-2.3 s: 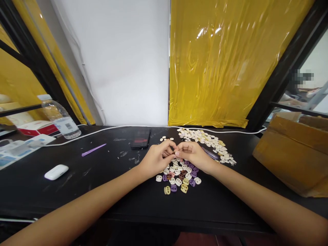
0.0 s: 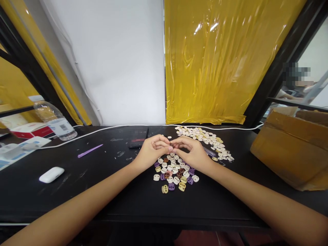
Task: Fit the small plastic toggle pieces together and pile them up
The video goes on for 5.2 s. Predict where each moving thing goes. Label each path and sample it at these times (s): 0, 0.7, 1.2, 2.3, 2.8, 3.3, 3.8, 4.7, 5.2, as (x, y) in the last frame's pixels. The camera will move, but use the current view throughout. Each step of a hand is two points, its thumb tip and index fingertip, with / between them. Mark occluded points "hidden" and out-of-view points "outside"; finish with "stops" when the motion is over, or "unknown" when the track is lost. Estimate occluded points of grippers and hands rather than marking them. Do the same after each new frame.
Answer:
left hand: (174, 149)/(169, 145) (172, 148)/(173, 145) (172, 152)/(173, 149) (156, 144)/(165, 146) (153, 151)/(163, 143) (157, 147)/(166, 142) (158, 148)/(167, 147) (165, 144)/(168, 141) (170, 149)/(171, 141)
right hand: (173, 150)/(169, 145) (175, 148)/(174, 151) (176, 152)/(177, 155) (180, 141)/(179, 142) (186, 135)/(184, 137) (188, 131)/(188, 134) (192, 142)/(191, 146) (191, 138)/(192, 139) (173, 152)/(174, 153)

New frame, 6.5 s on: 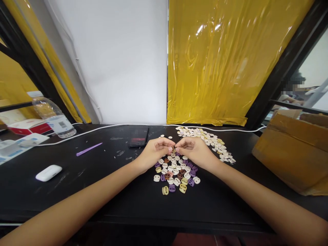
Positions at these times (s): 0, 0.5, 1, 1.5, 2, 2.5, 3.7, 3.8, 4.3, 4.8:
brown plastic toggle: (174, 148) (174, 151) (184, 142) (186, 149) stops
left hand: (175, 150)/(175, 146) (175, 154)/(174, 149) (155, 137)/(158, 135) (155, 149)/(160, 149) (154, 150)/(162, 148) (154, 140)/(159, 138) (162, 138)/(163, 137) (156, 133)/(158, 133) (159, 136)/(159, 132) (158, 138)/(158, 135)
right hand: (176, 151)/(176, 150) (172, 154)/(176, 154) (186, 145)/(183, 143) (194, 139)/(190, 140) (190, 157)/(192, 156) (194, 156)/(195, 156) (199, 123)/(198, 124) (201, 122)/(200, 122) (193, 132)/(190, 132) (190, 136)/(186, 139)

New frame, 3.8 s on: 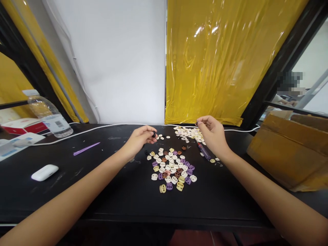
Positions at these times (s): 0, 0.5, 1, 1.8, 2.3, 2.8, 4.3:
black plastic toggle: (154, 135) (155, 135) (153, 135) (157, 140) (158, 141) (161, 140) hidden
left hand: (155, 133)/(157, 133) (157, 136)/(158, 132) (156, 138)/(157, 135) (157, 143)/(160, 139) (158, 144)/(161, 139) (161, 144)/(161, 139) (145, 156)/(144, 156)
right hand: (199, 122)/(197, 122) (191, 132)/(188, 132) (188, 135)/(184, 138) (178, 139)/(181, 140) (173, 140)/(178, 139) (162, 137)/(164, 141) (177, 137)/(171, 138)

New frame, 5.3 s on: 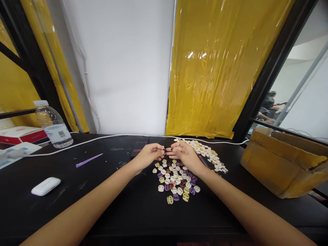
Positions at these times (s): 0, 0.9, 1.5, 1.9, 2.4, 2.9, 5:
left hand: (165, 153)/(165, 151) (170, 158)/(169, 158) (163, 159)/(166, 162) (164, 150)/(166, 150) (165, 146)/(168, 149) (179, 143)/(178, 143) (163, 150)/(167, 150)
right hand: (169, 149)/(171, 147) (166, 159)/(172, 154) (185, 151)/(184, 154) (188, 158)/(184, 159) (188, 151)/(185, 151) (180, 144)/(178, 143) (188, 151)/(188, 152)

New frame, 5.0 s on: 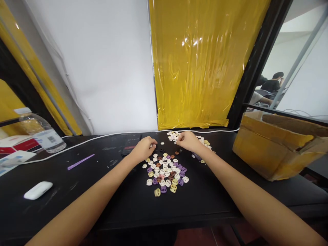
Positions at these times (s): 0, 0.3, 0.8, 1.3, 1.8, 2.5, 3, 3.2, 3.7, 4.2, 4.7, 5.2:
white plastic toggle: hidden (156, 144) (164, 146) (165, 147) (164, 146) hidden hidden hidden hidden hidden hidden hidden
white plastic toggle: hidden hidden hidden hidden hidden (154, 142) (154, 144) (158, 146) (165, 145) (164, 145) hidden hidden
left hand: (154, 146)/(158, 145) (156, 144)/(160, 145) (166, 146)/(165, 142) (167, 148)/(165, 145) (164, 148)/(163, 144) (150, 147)/(152, 147) (152, 148)/(155, 148) (157, 147)/(160, 147) (167, 148)/(164, 143) (167, 146)/(161, 144) (160, 145)/(161, 142) (162, 147)/(167, 144)
right hand: (179, 144)/(179, 145) (171, 145)/(170, 145) (168, 144)/(166, 144) (167, 146)/(166, 146) (170, 140)/(170, 143) (179, 144)/(181, 146) (180, 145)/(181, 147) (172, 141)/(172, 142) (167, 145)/(165, 146) (166, 145)/(165, 147) (177, 135)/(174, 137) (177, 145)/(175, 146)

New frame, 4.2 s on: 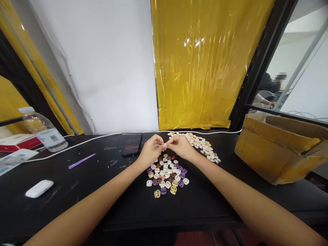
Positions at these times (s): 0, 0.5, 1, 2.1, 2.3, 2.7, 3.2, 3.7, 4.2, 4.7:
left hand: (167, 146)/(162, 144) (161, 145)/(162, 142) (163, 148)/(168, 145) (159, 147)/(166, 148) (159, 146)/(166, 146) (165, 144)/(167, 141) (167, 147)/(170, 144) (168, 147)/(169, 143) (166, 147)/(168, 144) (166, 147)/(167, 145)
right hand: (167, 146)/(166, 148) (178, 136)/(175, 138) (177, 145)/(175, 146) (177, 147)/(177, 149) (173, 148)/(173, 148) (169, 146)/(167, 145) (170, 144)/(170, 144) (170, 145)/(169, 145) stops

